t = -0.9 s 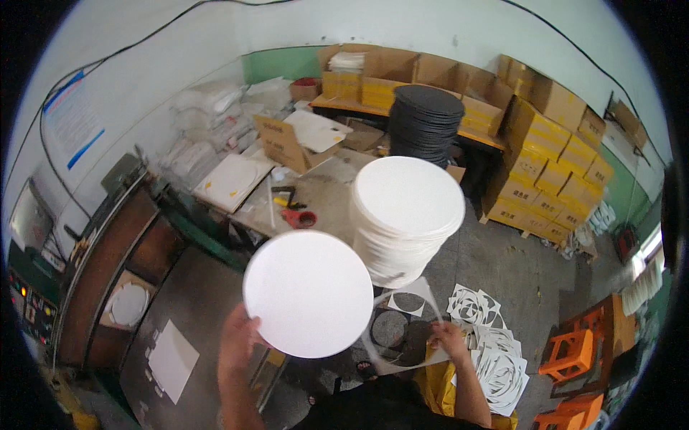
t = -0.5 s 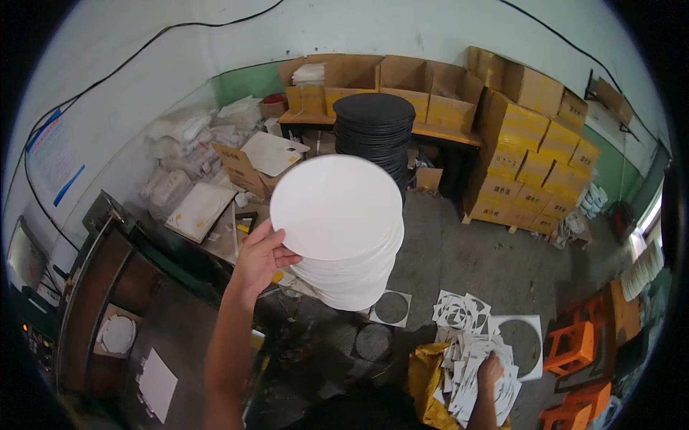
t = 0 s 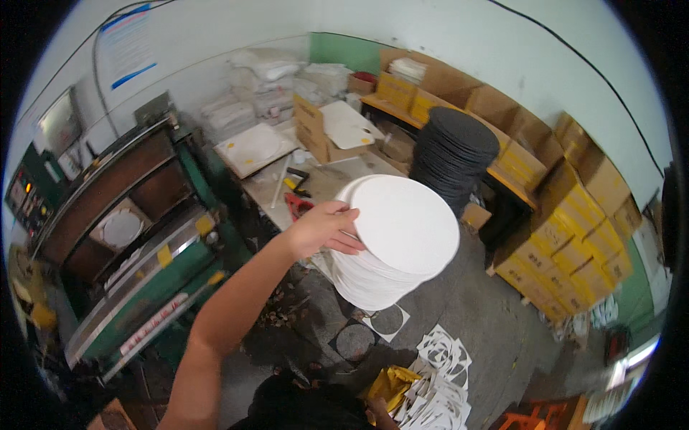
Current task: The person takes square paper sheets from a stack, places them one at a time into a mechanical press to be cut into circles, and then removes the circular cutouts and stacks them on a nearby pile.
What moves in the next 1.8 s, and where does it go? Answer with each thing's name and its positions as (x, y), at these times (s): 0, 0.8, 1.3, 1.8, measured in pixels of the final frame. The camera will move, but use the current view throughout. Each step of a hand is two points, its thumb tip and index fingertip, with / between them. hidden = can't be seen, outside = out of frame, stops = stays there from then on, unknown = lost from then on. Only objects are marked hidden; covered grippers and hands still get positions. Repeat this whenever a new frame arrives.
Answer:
left hand: (353, 213)/(355, 218) outside outside unknown
right hand: (364, 400)/(370, 398) (298, 356)/(301, 354) (286, 372)/(287, 369) (268, 373)/(274, 370)

